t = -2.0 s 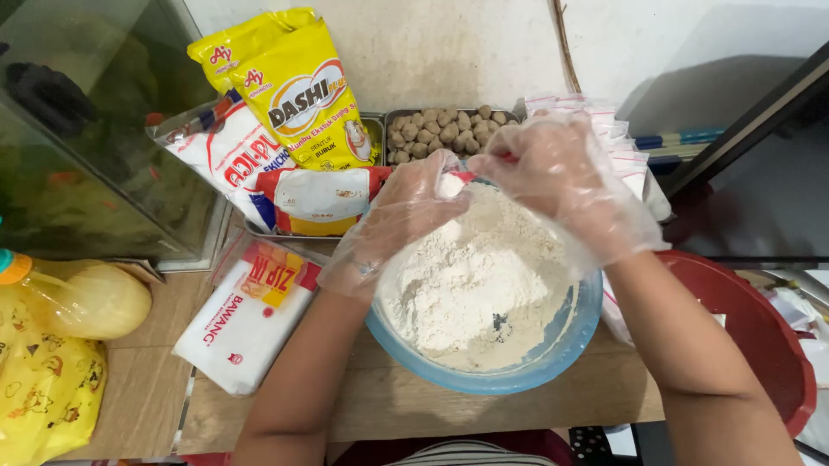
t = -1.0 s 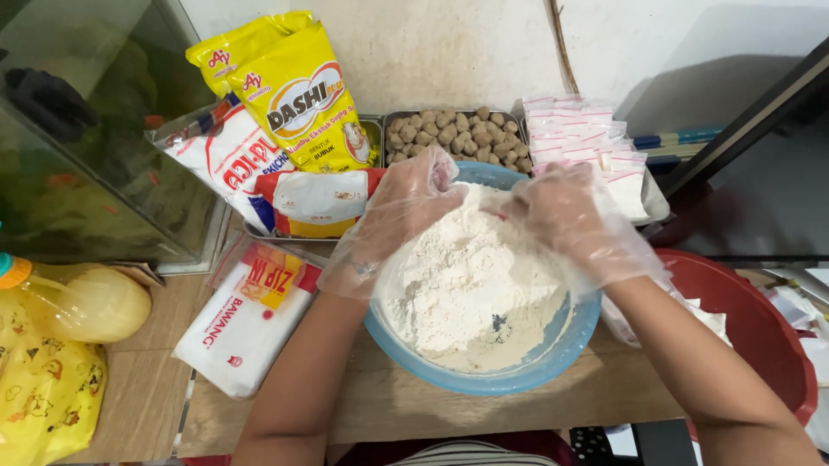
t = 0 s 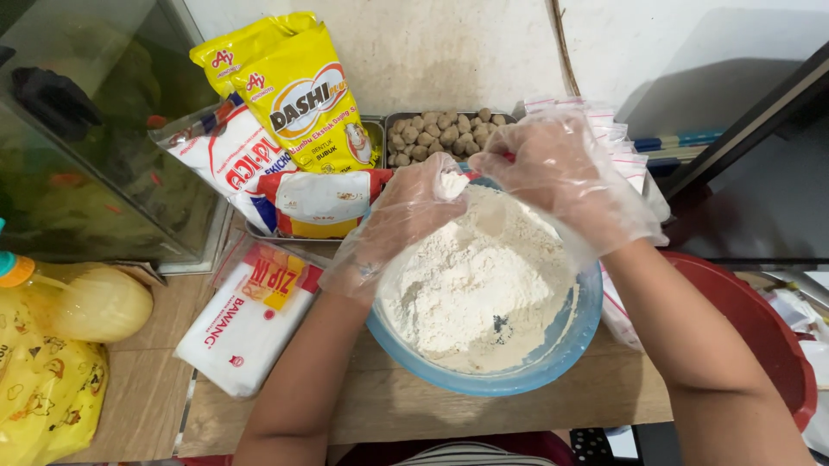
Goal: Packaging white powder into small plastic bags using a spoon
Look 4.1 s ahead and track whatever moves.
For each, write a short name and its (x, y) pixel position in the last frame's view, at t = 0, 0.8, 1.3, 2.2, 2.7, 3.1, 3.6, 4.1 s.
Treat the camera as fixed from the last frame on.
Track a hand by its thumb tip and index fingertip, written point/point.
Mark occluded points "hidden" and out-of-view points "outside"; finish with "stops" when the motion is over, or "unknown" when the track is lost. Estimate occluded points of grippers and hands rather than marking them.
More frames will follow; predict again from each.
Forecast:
small red plastic spoon: (477, 171) (516, 187) (490, 209) (466, 177) (496, 159) (503, 197) (513, 202) (480, 163)
small clear zip bag with white powder: (449, 184) (439, 172) (439, 176) (444, 183) (438, 170) (434, 169) (438, 173) (449, 178)
left hand: (473, 200)/(454, 180) (459, 184)/(443, 179) (470, 194)/(444, 186) (474, 204)/(455, 181) (469, 186)/(455, 173) (464, 183)/(448, 168) (470, 191)/(451, 176) (473, 195)/(453, 169)
right hand: (484, 166)/(488, 184) (619, 132)/(614, 138) (502, 203)/(505, 203) (493, 168)/(498, 176) (539, 125)/(554, 170) (554, 184)/(551, 195) (525, 193)/(522, 197) (502, 148)/(498, 155)

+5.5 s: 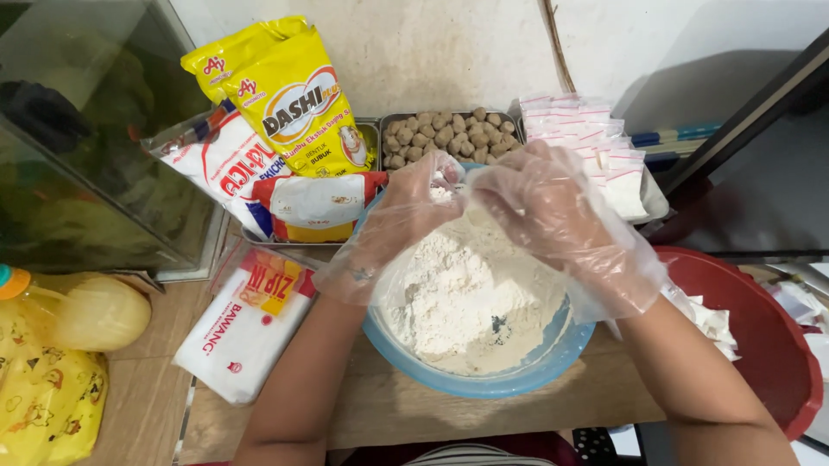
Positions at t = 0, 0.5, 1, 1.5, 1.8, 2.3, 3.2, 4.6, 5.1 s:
small red plastic spoon: hidden hidden (531, 219) (531, 219) (531, 219) (531, 207) (541, 184) (517, 182) (553, 170)
small clear zip bag with white powder: (446, 193) (463, 203) (495, 217) (477, 217) (475, 213) (462, 204) (456, 205) (469, 214) (473, 207)
left hand: (471, 204)/(455, 182) (502, 221)/(481, 152) (467, 197)/(465, 198) (471, 189)/(465, 192) (468, 192)/(460, 190) (459, 181)/(446, 178) (443, 184)/(453, 192) (475, 196)/(470, 199) (454, 184)/(462, 181)
right hand: (481, 185)/(481, 193) (483, 189)/(479, 187) (511, 185)/(502, 184) (506, 195)/(494, 198) (512, 186)/(500, 188) (537, 206)/(540, 207) (547, 144)/(547, 174) (535, 162)/(549, 187) (569, 147)/(565, 163)

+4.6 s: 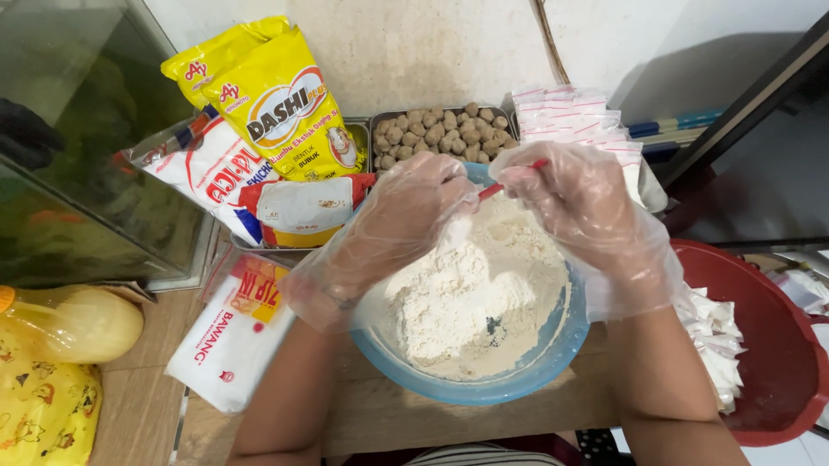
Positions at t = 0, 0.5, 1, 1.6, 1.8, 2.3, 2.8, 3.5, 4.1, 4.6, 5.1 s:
small red plastic spoon: (497, 188) (540, 172) (519, 228) stops
small clear zip bag with white powder: (457, 217) (460, 211) (460, 211) (465, 211) (465, 212) (457, 203) (454, 214) (459, 217) (472, 252) (466, 244) (453, 222)
left hand: (462, 199)/(458, 202) (440, 188)/(447, 185) (452, 186)/(449, 188) (445, 185)/(443, 186) (438, 180)/(441, 185) (438, 193)/(444, 191) (429, 195)/(448, 192) (448, 198)/(452, 199) (480, 237)/(474, 220) (467, 219)/(465, 220) (448, 192)/(452, 198)
right hand: (519, 165)/(535, 190) (558, 145)/(555, 163) (506, 197)/(499, 182) (496, 191)/(487, 189) (497, 196)/(483, 196) (502, 187)/(488, 180) (482, 202)/(473, 199) (482, 208)/(475, 209) (484, 218)/(477, 217) (483, 213)/(478, 214) (482, 213)/(481, 208)

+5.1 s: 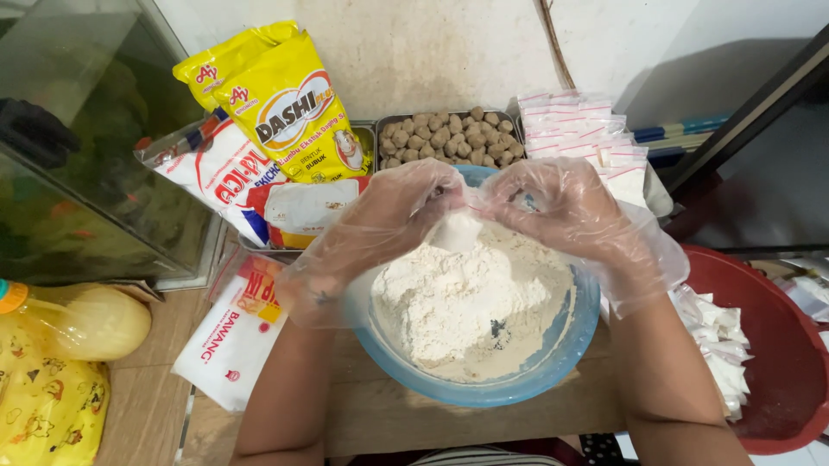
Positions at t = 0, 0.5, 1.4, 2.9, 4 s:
small clear zip bag with white powder: (460, 223) (467, 205) (469, 216) (470, 204) (468, 193)
left hand: (455, 193)/(459, 199) (454, 183)/(449, 191) (457, 184)/(465, 188) (466, 165)/(453, 175) (460, 164)/(454, 167)
right hand: (488, 214)/(487, 208) (504, 181)/(495, 172) (490, 195)/(485, 167) (502, 183)/(505, 166) (496, 182)/(493, 166)

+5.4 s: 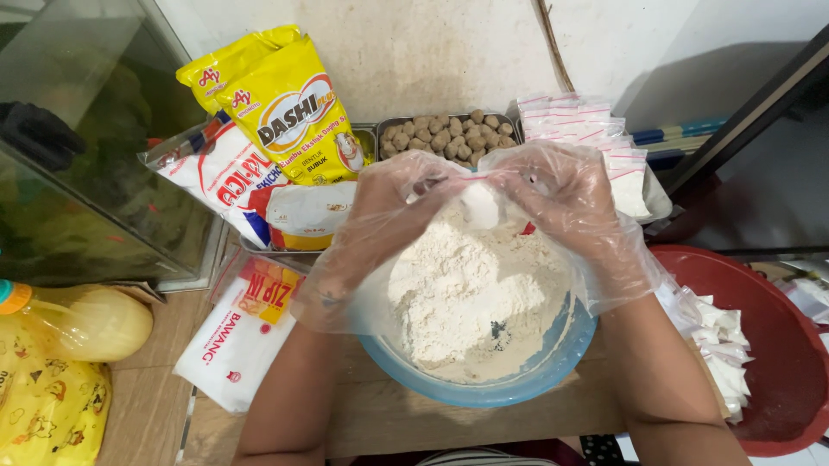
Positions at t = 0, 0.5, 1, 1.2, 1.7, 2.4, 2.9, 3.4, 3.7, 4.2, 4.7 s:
small clear zip bag with white powder: (481, 201) (474, 207) (465, 213) (464, 210) (458, 197) (479, 212) (483, 199) (488, 185) (497, 195) (490, 189) (479, 205)
left hand: (471, 171)/(459, 177) (468, 176)/(462, 177) (474, 179)/(470, 191) (459, 176)/(462, 194) (445, 161)/(444, 172) (475, 194)/(475, 204) (474, 186)/(468, 193) (457, 161)/(467, 150) (487, 188)/(475, 170) (471, 172)/(461, 180) (466, 180)/(470, 198)
right hand: (499, 180)/(494, 175) (487, 185)/(487, 180) (481, 188)/(478, 188) (480, 185)/(483, 196) (493, 172)/(497, 188) (486, 183)/(496, 189) (479, 205)/(463, 182) (482, 227)/(465, 198) (484, 214)/(466, 193) (479, 195)/(460, 183) (493, 179)/(492, 192)

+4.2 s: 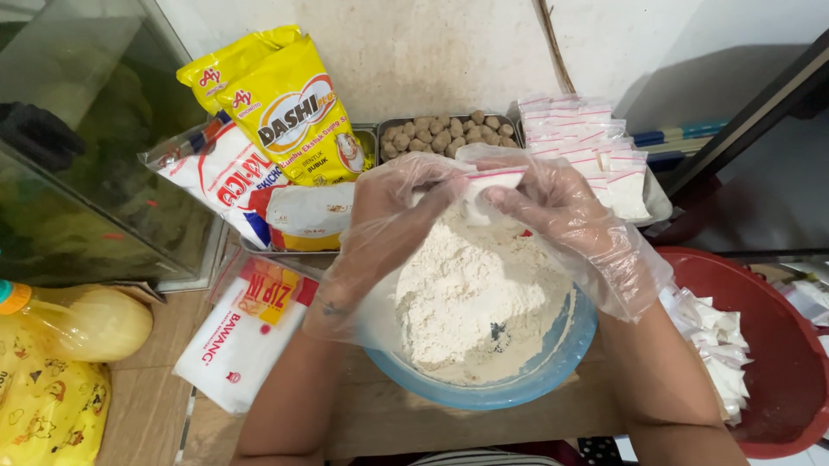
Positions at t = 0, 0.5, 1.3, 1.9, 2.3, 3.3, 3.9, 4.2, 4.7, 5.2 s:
small clear zip bag with white powder: (491, 192) (480, 207) (451, 198) (463, 210) (451, 197) hidden hidden hidden hidden hidden
small empty clear zip bag: hidden hidden hidden hidden hidden hidden hidden (626, 291) (641, 236) (551, 225)
left hand: (472, 174)/(462, 182) (467, 182)/(471, 201) (449, 170)/(448, 186) (442, 178)/(458, 194) (441, 163)/(438, 176) (447, 171)/(446, 181) (457, 187)/(454, 193) (460, 196)/(458, 200) (498, 222)/(506, 219) (526, 239)/(536, 225)
right hand: (480, 197)/(461, 185) (494, 181)/(493, 194) (478, 192)/(480, 205) (479, 198)/(486, 212) (480, 204)/(487, 220) (680, 295)/(671, 282) (652, 272)/(652, 277) (635, 308)/(632, 317) (657, 246)/(660, 243) (547, 243)/(560, 244)

